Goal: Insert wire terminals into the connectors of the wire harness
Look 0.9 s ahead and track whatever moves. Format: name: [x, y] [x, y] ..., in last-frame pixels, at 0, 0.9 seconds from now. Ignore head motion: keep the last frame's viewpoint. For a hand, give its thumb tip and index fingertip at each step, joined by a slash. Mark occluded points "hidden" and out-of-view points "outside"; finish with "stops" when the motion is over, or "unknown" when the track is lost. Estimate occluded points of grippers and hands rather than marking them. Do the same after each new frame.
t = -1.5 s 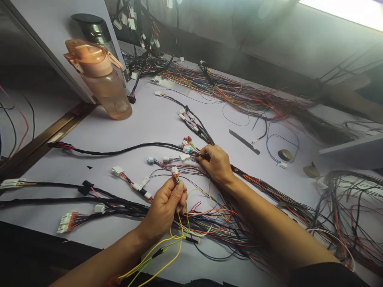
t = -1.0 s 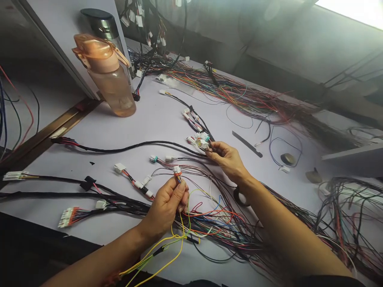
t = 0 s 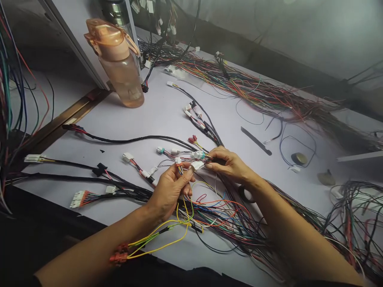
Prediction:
yellow wires with red connectors: [163, 233] [166, 242]
left hand: [195, 169]/[191, 167] [205, 189]/[205, 183]
right hand: [207, 166]/[206, 163] [216, 154]/[214, 155]

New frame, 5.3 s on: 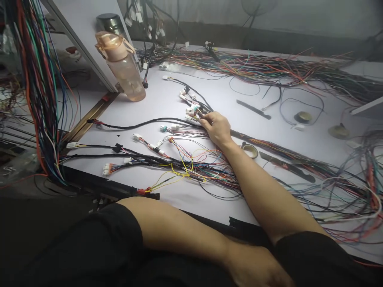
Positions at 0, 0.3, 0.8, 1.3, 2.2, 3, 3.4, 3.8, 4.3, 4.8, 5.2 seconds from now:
yellow wires with red connectors: [171, 177] [171, 177] [178, 184] [180, 189] [182, 186] [181, 197] [187, 189] [190, 179] [188, 179] [178, 186] [175, 190]
right hand: [201, 119]/[201, 120] [201, 121]/[201, 120] [200, 124]/[200, 123] [197, 121]/[198, 115] [194, 191]/[189, 189] [187, 199]/[194, 198] [201, 179]/[204, 184] [217, 167]/[208, 175] [233, 152]/[222, 150] [187, 190]/[186, 186] [191, 195]/[188, 196]

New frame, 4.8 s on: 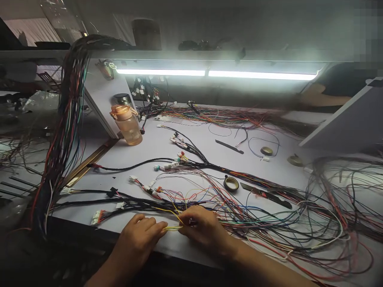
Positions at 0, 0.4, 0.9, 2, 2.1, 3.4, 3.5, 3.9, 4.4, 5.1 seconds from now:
yellow wires with red connectors: [172, 227] [169, 231] [162, 232] [161, 238] [160, 238] [158, 240] [157, 238] [158, 238] [158, 241] [157, 243]
left hand: [162, 228]/[167, 227] [154, 227]/[165, 225] [144, 233]/[150, 213] [122, 228]/[125, 213] [118, 221]/[118, 206] [93, 206]/[99, 215] [92, 207]/[100, 213] [95, 205]/[101, 206] [102, 194]/[108, 190] [100, 198]/[109, 194]
right hand: [180, 229]/[179, 225] [183, 233]/[181, 236] [182, 230]/[182, 234] [182, 238]/[179, 239] [182, 238]/[179, 238] [183, 238]/[177, 237] [182, 238]/[177, 238] [182, 244]/[179, 247] [181, 248]/[180, 252] [182, 249]/[179, 252]

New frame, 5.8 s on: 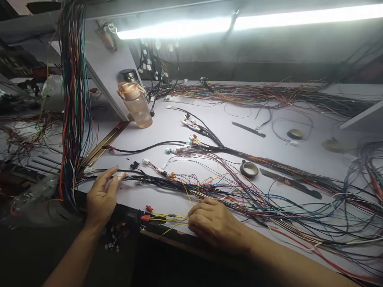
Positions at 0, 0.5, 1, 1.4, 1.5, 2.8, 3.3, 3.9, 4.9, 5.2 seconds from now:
yellow wires with red connectors: [171, 217] [172, 217] [174, 217] [182, 212] [181, 210] [179, 207] stops
left hand: [118, 177]/[118, 167] [172, 182]/[175, 160] [179, 179]/[184, 175] [184, 165]/[189, 161] [186, 163]/[189, 159] [197, 135]/[193, 134] [197, 139]/[198, 137] [197, 137]/[195, 143] stops
right hand: [192, 226]/[192, 228] [192, 226]/[193, 226] [193, 225]/[194, 225] [199, 211]/[198, 214] [198, 211]/[198, 213] [193, 211]/[195, 215] stops

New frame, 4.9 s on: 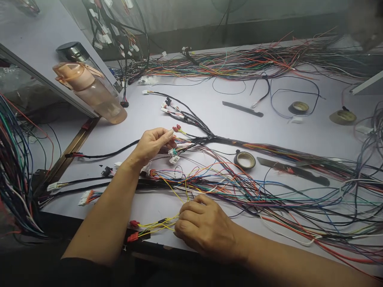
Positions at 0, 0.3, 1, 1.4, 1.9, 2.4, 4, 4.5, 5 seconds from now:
yellow wires with red connectors: [161, 223] [160, 223] [157, 226] [151, 237] [148, 240] [150, 231] [154, 244] [155, 248] [147, 250]
left hand: [175, 133]/[174, 142] [175, 131]/[173, 140] [176, 138]/[179, 132] [173, 158]/[179, 135] [181, 161]/[182, 148] [179, 160]/[180, 150] unknown
right hand: [177, 229]/[181, 231] [176, 229]/[181, 230] [178, 229]/[180, 233] [178, 234]/[177, 235] [180, 234]/[175, 238] [176, 229]/[177, 232] [177, 234]/[181, 226] [177, 238]/[178, 224] [175, 239]/[174, 227]

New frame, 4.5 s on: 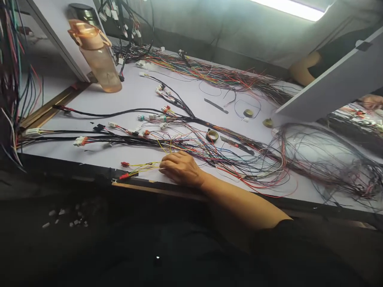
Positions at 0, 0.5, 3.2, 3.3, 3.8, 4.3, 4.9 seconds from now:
black-taped multicolour wire harness with white connectors: [183, 137] [183, 137] [174, 133] [168, 135] [178, 138] stops
yellow wires with red connectors: [147, 167] [144, 163] [148, 154] stops

